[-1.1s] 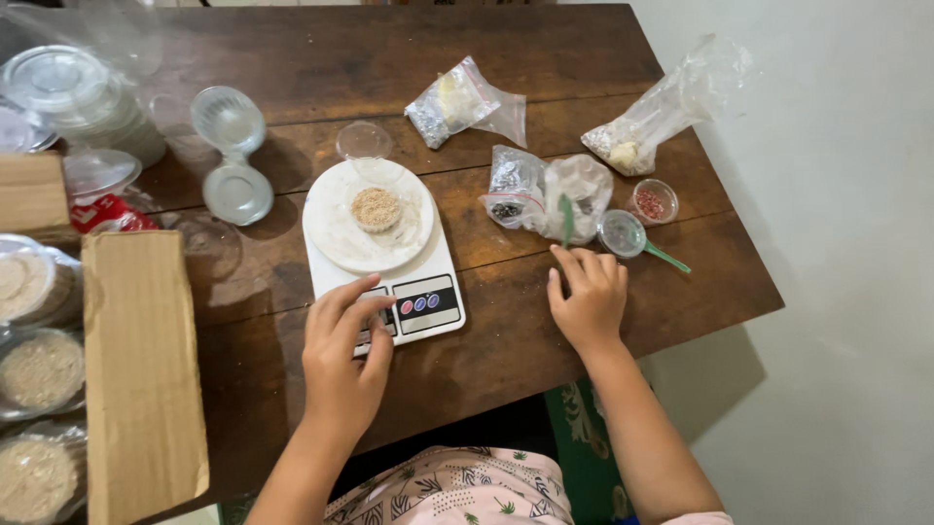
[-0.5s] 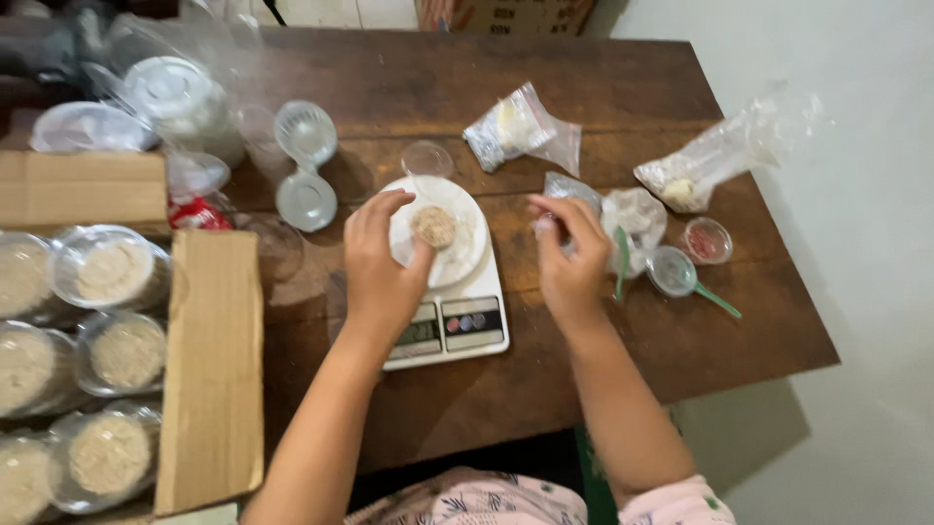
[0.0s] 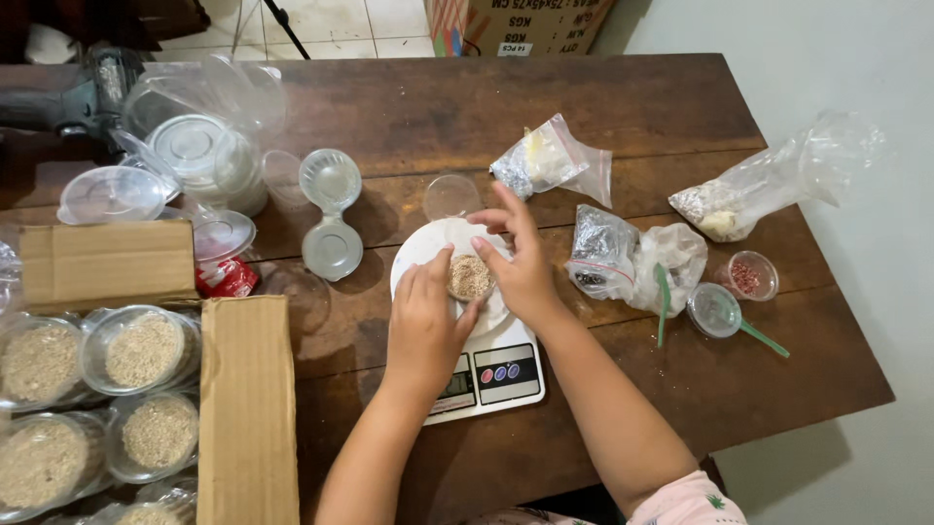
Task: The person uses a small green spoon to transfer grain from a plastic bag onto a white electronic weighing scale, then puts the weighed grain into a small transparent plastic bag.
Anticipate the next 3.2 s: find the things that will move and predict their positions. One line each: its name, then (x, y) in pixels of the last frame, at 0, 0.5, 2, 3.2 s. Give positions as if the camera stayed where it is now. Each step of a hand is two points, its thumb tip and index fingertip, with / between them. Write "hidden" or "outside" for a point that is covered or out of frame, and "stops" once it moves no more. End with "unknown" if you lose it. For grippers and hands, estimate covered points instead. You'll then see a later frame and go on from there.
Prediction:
left hand: (478, 299)/(448, 246) (474, 305)/(434, 243) (465, 300)/(455, 264) (447, 283)/(444, 268)
right hand: (473, 239)/(495, 181) (498, 261)/(479, 246) (475, 248)/(462, 250) (457, 299)/(451, 250)

